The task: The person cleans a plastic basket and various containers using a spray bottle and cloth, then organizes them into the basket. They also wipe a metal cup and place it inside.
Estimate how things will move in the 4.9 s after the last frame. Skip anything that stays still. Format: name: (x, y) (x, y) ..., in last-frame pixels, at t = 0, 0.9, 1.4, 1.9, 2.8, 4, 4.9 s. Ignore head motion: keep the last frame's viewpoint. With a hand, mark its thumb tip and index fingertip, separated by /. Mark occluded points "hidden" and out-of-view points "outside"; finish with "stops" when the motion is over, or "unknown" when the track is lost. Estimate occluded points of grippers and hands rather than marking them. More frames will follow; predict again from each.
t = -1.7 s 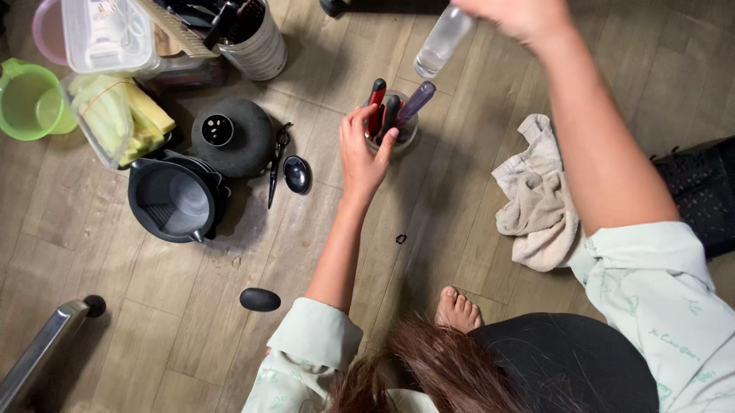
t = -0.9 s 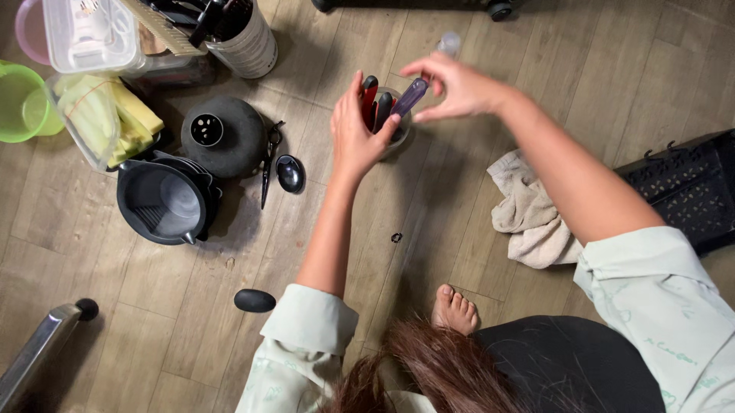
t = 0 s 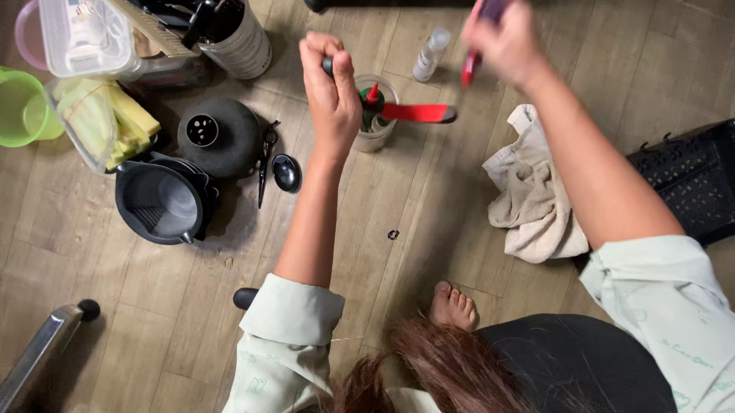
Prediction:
clear plastic jar: (372, 117) (372, 117) (372, 111) (370, 132) (331, 129) (313, 132) (324, 131)
purple-handled screwdriver: (480, 34) (427, 146) stops
red and black pliers: (385, 103) (429, 173) (410, 177) stops
green bottle with red nozzle: (371, 99) (371, 99) (371, 99) (372, 116) (397, 108) stops
metal wrench: hidden (356, 123) (356, 123) (356, 123) (356, 123) (356, 123) (408, 114)
left hand: (347, 52)/(343, 58) (384, 155)/(390, 158) (336, 109)/(385, 116) (335, 127)/(376, 112) (296, 135)/(344, 121) (281, 140)/(324, 121) (292, 140)/(327, 141)
right hand: (460, 42)/(467, 45) (420, 190)/(403, 162) (416, 153)/(416, 140) (376, 117)/(385, 114) (392, 116)/(402, 107) (379, 150)/(385, 133) (438, 75)/(434, 78)

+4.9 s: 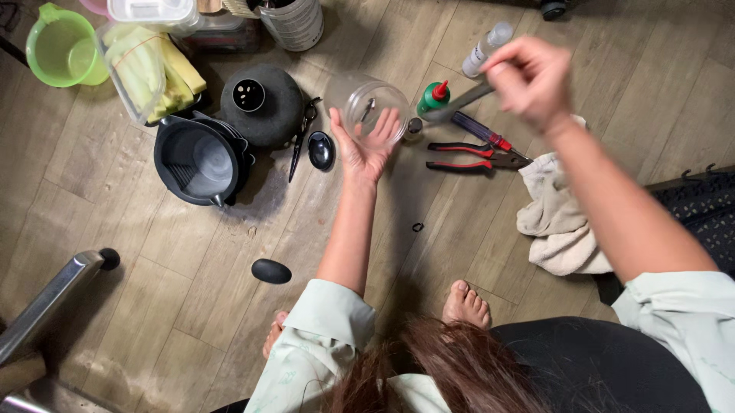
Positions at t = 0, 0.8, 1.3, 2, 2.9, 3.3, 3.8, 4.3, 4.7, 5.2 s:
clear plastic jar: (366, 109) (357, 96) (322, 88) (467, 143) (490, 166) (487, 184) (481, 198) (466, 184) (468, 190) (471, 181)
metal wrench: (462, 100) (508, 98) stops
beige cloth: (563, 212) (563, 212) (564, 200) (549, 156) (558, 170) (540, 158) (535, 172) (539, 175) (554, 188) (506, 222)
left hand: (329, 115)/(359, 123) (388, 125)/(314, 97) (337, 102)/(278, 96) (491, 218)/(492, 138) (484, 167)/(457, 131) (473, 182)/(455, 148) (480, 191)/(458, 150) (424, 165)/(463, 170) (410, 156)/(432, 152) (447, 189)/(426, 133)
right hand: (494, 66)/(490, 69) (546, 144)/(568, 128) (578, 178)/(587, 176) (495, 177)/(486, 157) (537, 151)/(523, 137) (523, 143)/(501, 142) (523, 148)/(506, 142) (523, 173)/(499, 162) (517, 172)/(520, 156) (483, 201)/(472, 203)

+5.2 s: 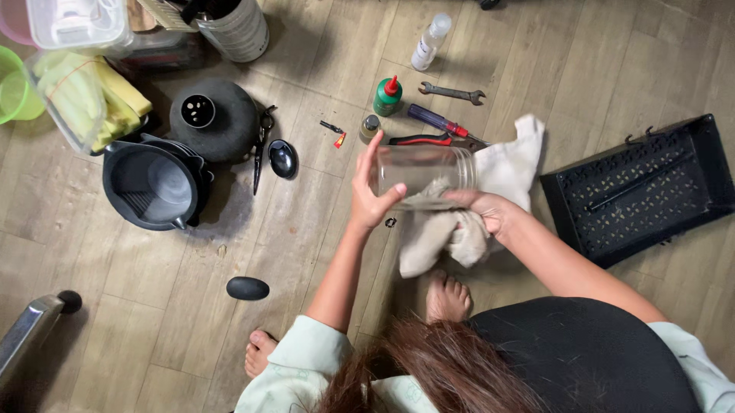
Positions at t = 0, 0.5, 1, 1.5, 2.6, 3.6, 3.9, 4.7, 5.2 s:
clear plastic jar: (425, 177) (339, 164) (368, 180) (351, 182) (423, 149) (427, 125) (426, 132) (419, 133) (419, 133)
purple-handled screwdriver: (440, 122) (440, 122) (440, 122) (440, 122) (440, 122) (552, 38) (453, 105) (425, 115) (420, 118)
red and black pliers: (436, 142) (436, 142) (436, 142) (436, 142) (437, 135) (428, 126) stops
small glass bottle with black cap: (370, 128) (370, 128) (370, 128) (370, 128) (370, 128) (370, 128) (370, 128) (359, 107) (363, 102)
metal wrench: (451, 93) (451, 93) (451, 93) (451, 93) (451, 93) (451, 93) (451, 93) (472, 107) hidden
beige cloth: (465, 212) (483, 197) (462, 199) (469, 197) stops
left hand: (404, 187)/(378, 134) (310, 185)/(293, 139) (363, 220)/(340, 159) (366, 218)/(304, 162) (444, 176)/(397, 122) (454, 154)/(393, 111) (439, 162)/(388, 129) (377, 117)/(358, 98) (381, 117)/(364, 90)
right hand: (444, 194)/(434, 197) (483, 170)/(477, 168) (411, 194)/(410, 179) (427, 174)/(423, 130) (448, 154)/(437, 110) (525, 57)/(573, 22) (443, 116)/(454, 92) (465, 83)/(475, 70) (447, 96)/(453, 74)

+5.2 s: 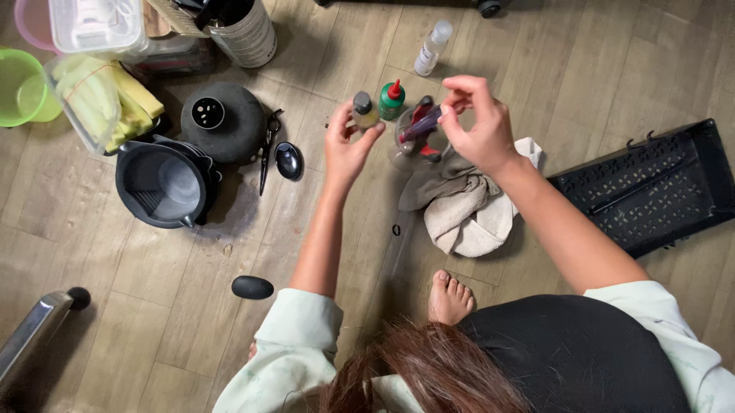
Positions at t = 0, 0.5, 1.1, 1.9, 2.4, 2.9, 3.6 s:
purple-handled screwdriver: (420, 125) (434, 113) (431, 121) (420, 120) stops
green bottle with red nozzle: (390, 100) (390, 100) (390, 100) (390, 100) (390, 100) (392, 94) (441, 126)
small glass bottle with black cap: (364, 110) (412, 129) (408, 139) (428, 154) (416, 157) (416, 157) hidden
left hand: (382, 125)/(365, 98) (425, 146)/(412, 108) (427, 156)/(417, 121) (432, 173)/(427, 142) (422, 174)/(392, 115) (432, 178)/(384, 120) (432, 177)/(383, 119)
right hand: (446, 104)/(452, 83) (440, 122)/(442, 91) (431, 144)/(438, 79) (451, 148)/(463, 132) (434, 116)/(445, 104) (396, 83)/(398, 77) (464, 118)/(468, 111)

